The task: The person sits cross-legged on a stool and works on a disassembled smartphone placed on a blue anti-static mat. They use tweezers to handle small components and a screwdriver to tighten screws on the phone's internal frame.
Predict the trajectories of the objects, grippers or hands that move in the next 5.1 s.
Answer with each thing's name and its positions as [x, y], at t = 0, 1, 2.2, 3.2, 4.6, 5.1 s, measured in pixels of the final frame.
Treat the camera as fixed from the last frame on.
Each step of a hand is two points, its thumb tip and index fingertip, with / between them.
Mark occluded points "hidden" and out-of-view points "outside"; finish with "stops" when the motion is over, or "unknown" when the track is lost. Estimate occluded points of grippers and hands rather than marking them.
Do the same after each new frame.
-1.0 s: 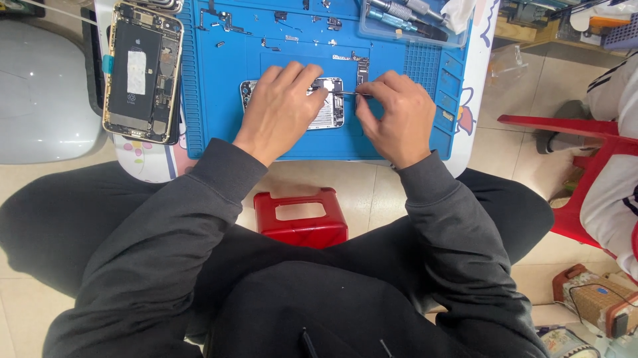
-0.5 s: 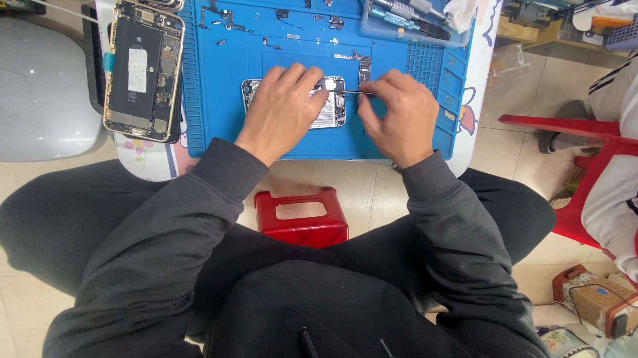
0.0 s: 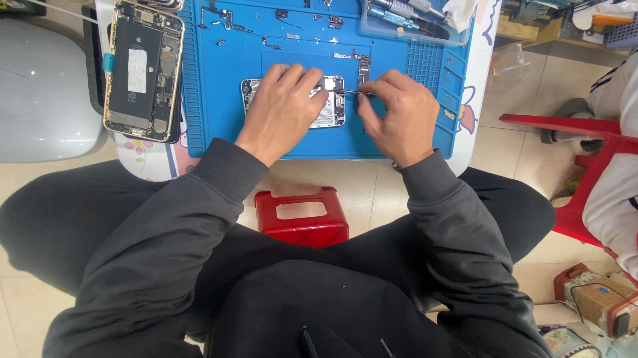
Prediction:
left hand: [307, 90]/[315, 92] [307, 91]/[315, 92] [318, 94]/[317, 89] [306, 82]/[306, 103] stops

